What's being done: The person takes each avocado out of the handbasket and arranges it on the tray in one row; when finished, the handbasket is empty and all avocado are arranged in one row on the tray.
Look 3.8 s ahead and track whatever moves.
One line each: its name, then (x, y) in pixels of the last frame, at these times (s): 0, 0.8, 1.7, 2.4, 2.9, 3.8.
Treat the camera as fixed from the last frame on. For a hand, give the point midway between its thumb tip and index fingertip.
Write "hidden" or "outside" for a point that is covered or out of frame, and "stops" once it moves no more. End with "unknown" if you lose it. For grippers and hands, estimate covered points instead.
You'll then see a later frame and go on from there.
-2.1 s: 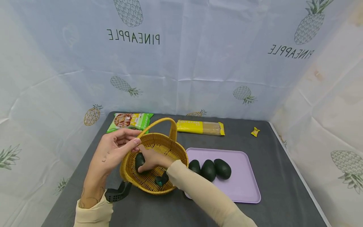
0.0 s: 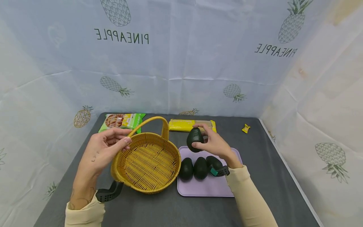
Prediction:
dark green avocado: (195, 140) (227, 148) (229, 164) stops
right hand: (192, 137) (225, 146) (227, 162) (227, 161) (228, 162) (234, 160)

